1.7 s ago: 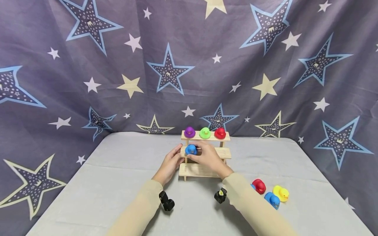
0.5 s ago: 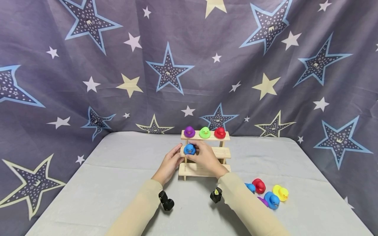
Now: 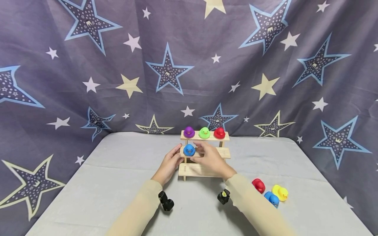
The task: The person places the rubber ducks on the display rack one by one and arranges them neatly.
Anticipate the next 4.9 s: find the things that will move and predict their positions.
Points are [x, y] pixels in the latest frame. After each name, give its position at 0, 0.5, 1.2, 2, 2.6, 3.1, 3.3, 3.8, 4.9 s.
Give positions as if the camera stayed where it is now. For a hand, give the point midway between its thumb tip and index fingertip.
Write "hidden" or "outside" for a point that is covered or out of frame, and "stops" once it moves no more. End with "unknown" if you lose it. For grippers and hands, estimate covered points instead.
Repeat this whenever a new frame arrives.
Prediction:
red rubber duck: [259, 186] [259, 186] [259, 186] [259, 186] [258, 186] [259, 186] [259, 185] [260, 182] [242, 166]
right hand: [189, 149] [204, 153] [229, 162] [248, 177] [250, 186] [249, 186] [249, 186] [251, 181] [236, 166]

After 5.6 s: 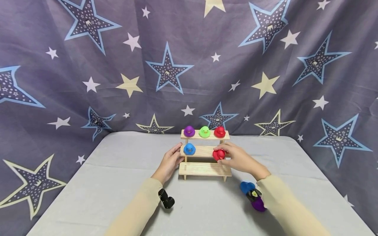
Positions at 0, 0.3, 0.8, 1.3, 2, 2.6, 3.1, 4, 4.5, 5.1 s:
red rubber duck: [219, 155] [211, 151] [205, 149] stops
right hand: [212, 155] [205, 152] [199, 150] [199, 149] [199, 149] [207, 151] [217, 156] [233, 174] [237, 186] [238, 187]

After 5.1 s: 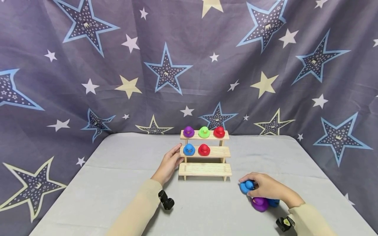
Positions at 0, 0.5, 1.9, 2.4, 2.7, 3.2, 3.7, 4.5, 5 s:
blue rubber duck: [247, 187] [247, 186] [232, 159] [223, 152] stops
right hand: [238, 187] [238, 186] [224, 159] [215, 151] [214, 149] [214, 148] [215, 148] [216, 149] [227, 153]

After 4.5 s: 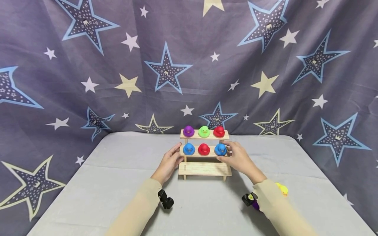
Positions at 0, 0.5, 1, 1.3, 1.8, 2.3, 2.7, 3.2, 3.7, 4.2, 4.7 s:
purple rubber duck: [256, 205] [256, 205] [256, 205] [256, 205] [258, 202] [258, 201] [257, 201] [258, 195] [258, 190] [245, 184] [218, 176]
right hand: [216, 149] [227, 153] [235, 170] [241, 183] [246, 196] [249, 204] [248, 203] [247, 198] [247, 190] [234, 185] [210, 178]

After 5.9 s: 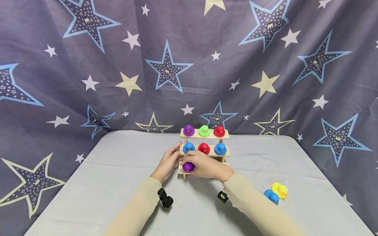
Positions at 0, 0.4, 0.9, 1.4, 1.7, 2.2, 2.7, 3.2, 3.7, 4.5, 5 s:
right hand: [182, 169] [182, 168] [182, 168] [183, 167] [183, 166] [188, 166] [208, 169] [234, 173] [253, 178] [272, 187] [272, 191]

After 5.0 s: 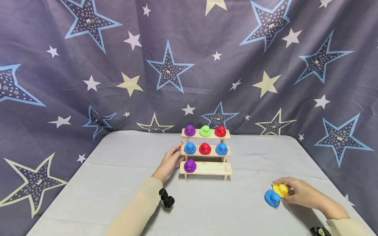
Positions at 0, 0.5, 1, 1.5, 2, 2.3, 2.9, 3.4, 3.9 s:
yellow rubber duck: [281, 190] [281, 190] [282, 188] [279, 181] [266, 177] [257, 175] [229, 171] [213, 167] [208, 167]
right hand: [273, 191] [273, 191] [274, 189] [271, 182] [257, 177] [249, 175] [223, 171] [207, 168] [201, 167]

